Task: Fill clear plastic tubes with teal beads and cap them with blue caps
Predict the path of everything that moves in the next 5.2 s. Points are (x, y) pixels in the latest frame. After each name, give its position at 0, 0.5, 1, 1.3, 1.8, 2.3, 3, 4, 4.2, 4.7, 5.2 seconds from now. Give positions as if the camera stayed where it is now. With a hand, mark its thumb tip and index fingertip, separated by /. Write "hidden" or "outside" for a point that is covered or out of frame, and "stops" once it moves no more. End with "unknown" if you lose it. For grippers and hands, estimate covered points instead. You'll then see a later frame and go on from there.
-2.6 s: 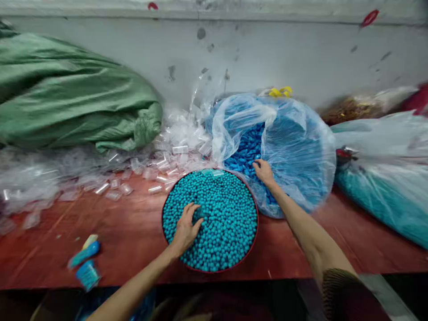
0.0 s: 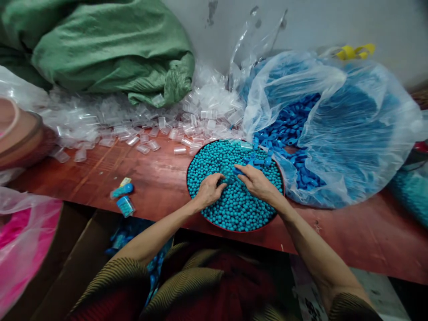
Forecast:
clear plastic tube: (223, 181) (224, 176) (227, 180) (226, 182) (229, 182) (230, 191) hidden (143, 182) stops
blue plastic cap: (237, 171) (230, 175) (231, 177) (230, 178) (232, 177) (231, 185) hidden (141, 179) stops
left hand: (225, 185)/(226, 180) (223, 178)/(224, 176) (232, 183)/(233, 170) (231, 182)/(233, 173) (232, 185)/(234, 167) (233, 189)/(233, 180) unknown
right hand: (238, 177)/(231, 168) (237, 175)/(232, 173) (236, 181)/(230, 181) (240, 188)/(233, 181) (226, 197)/(231, 170) (218, 201)/(231, 176) (254, 169)/(248, 165) (250, 177)/(249, 171) (245, 177)/(244, 175) (248, 174)/(243, 161) (249, 166)/(246, 160)

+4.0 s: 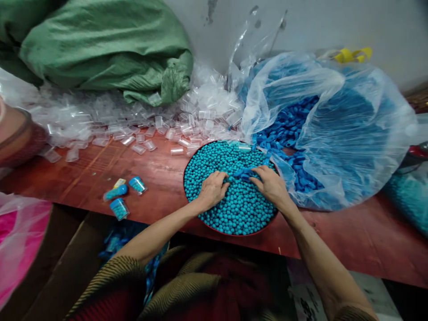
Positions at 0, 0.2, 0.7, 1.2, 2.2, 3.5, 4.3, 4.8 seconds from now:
clear plastic tube: hidden hidden (223, 178) (223, 178) (226, 180) (227, 185) stops
blue plastic cap: hidden (243, 169) (241, 165) (249, 166) (231, 177) (230, 183) (229, 182) (229, 179)
left hand: (228, 184)/(229, 180) (226, 184)/(227, 180) (225, 177)/(225, 178) (228, 179)/(224, 177) (231, 185)/(230, 174) (231, 189)/(233, 177) (230, 186)/(230, 177) (232, 187)/(232, 172)
right hand: (248, 179)/(247, 174) (242, 179)/(242, 177) (246, 176)/(241, 162) (246, 168)/(244, 162) (236, 180)/(231, 179) (236, 185)/(234, 182) (240, 183)/(236, 171) (218, 202)/(230, 170)

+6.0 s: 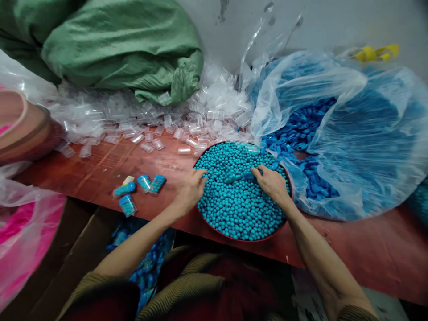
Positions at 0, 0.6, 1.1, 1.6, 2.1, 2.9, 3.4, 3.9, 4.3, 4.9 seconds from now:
clear plastic tube: (231, 178) (231, 179) (231, 178) (232, 179) (234, 181) (236, 183) (236, 193) (213, 181) (168, 181) (168, 182)
blue plastic cap: hidden (248, 178) (238, 175) (238, 177) (238, 178) (239, 180) (238, 186) (214, 178) (197, 177) (169, 176)
blue plastic cap: hidden hidden hidden hidden hidden hidden hidden hidden (267, 177) (257, 179)
left hand: (203, 177)/(204, 172) (230, 182)/(230, 178) (229, 180)/(228, 179) (231, 181)/(229, 180) (238, 185)/(236, 170) (238, 188)/(237, 171) (243, 188)/(238, 181) (213, 182)/(212, 174) (175, 177)/(175, 168) (232, 179)/(231, 175)
right hand: (251, 169)/(255, 172) (248, 181)/(245, 175) (244, 181)/(237, 173) (242, 181)/(238, 177) (242, 181)/(236, 180) (239, 187)/(237, 171) (227, 202)/(236, 177) (225, 195)/(228, 174) (267, 182)/(266, 174) (256, 180)/(255, 178)

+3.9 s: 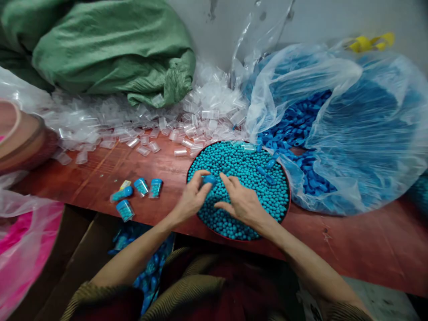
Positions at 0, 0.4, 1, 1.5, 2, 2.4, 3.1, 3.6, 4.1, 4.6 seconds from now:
clear plastic tube: (207, 183) (163, 185) stops
clear plastic tube: hidden hidden (226, 176) (228, 176) (230, 176) (231, 179) (233, 184) (233, 183) (232, 191) (168, 180)
blue plastic cap: (209, 179) (192, 179) (163, 179) stops
blue plastic cap: hidden (264, 175) (255, 177) (236, 174) (234, 174) (233, 175) (237, 183) (234, 178) (232, 184) (172, 177)
left hand: (209, 183)/(208, 176) (171, 180)/(171, 171) (229, 179)/(228, 175) (230, 176)/(230, 176) (235, 177)/(234, 168) (237, 179)/(235, 169) (236, 185)/(236, 177) (237, 185)/(237, 172) (233, 186)/(234, 181) (172, 179)/(172, 170)
right hand: (222, 196)/(224, 174) (265, 180)/(264, 172) (254, 179)/(253, 176) (240, 177)/(235, 169) (240, 181)/(232, 172) (241, 183)/(232, 174) (243, 178)/(245, 166) (227, 197)/(232, 170) (221, 199)/(229, 178) (269, 158)/(279, 153)

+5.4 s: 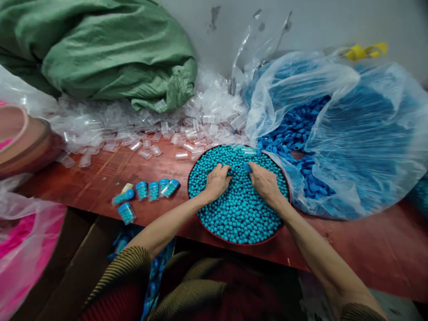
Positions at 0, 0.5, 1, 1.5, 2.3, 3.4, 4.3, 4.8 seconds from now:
clear plastic tube: (154, 192) (154, 192) (154, 192) (154, 192) (154, 192) (154, 192) (152, 195) (138, 209)
clear plastic tube: (228, 172) (229, 175) (231, 173) (232, 176) (233, 183) (231, 185) hidden hidden
blue plastic cap: (247, 168) (235, 174) (236, 170) (235, 173) (237, 182) (233, 180) hidden hidden
capped tube of teal beads: (126, 214) (126, 214) (126, 214) (126, 214) (126, 214) (126, 214) (132, 217) (124, 231)
left hand: (230, 178)/(230, 170) (229, 176)/(231, 174) (233, 176)/(234, 171) (236, 182)/(236, 165) (236, 185)/(236, 174) (234, 182)/(233, 172) (143, 185)/(139, 176) (138, 200)/(143, 193)
right hand: (251, 173)/(248, 169) (242, 177)/(237, 173) (240, 172)/(238, 174) (241, 176)/(237, 177) (246, 179)/(244, 164) (229, 197)/(240, 161) (167, 195)/(165, 180) (144, 215)/(142, 197)

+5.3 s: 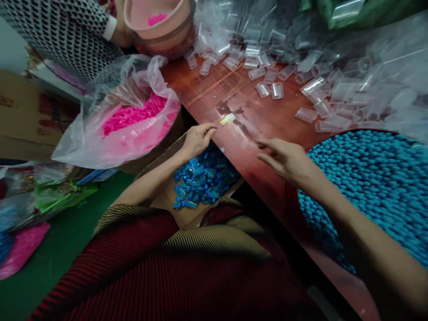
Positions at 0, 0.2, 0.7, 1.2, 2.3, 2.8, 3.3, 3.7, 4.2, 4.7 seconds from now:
round red basin of teal beads: (371, 196) (371, 196) (369, 207) (350, 215) (367, 206) stops
bunch of empty clear tubes: hidden hidden outside outside (406, 90) (405, 94) outside outside (407, 157) (380, 159)
left hand: (215, 131)/(218, 130) (272, 144)/(272, 135) (319, 154)/(321, 139) (309, 149)/(314, 136) unknown
right hand: (259, 157)/(254, 144) (424, 220)/(427, 208) outside (417, 277)/(405, 270) outside outside outside outside/(422, 139) outside (387, 176)/(399, 160)

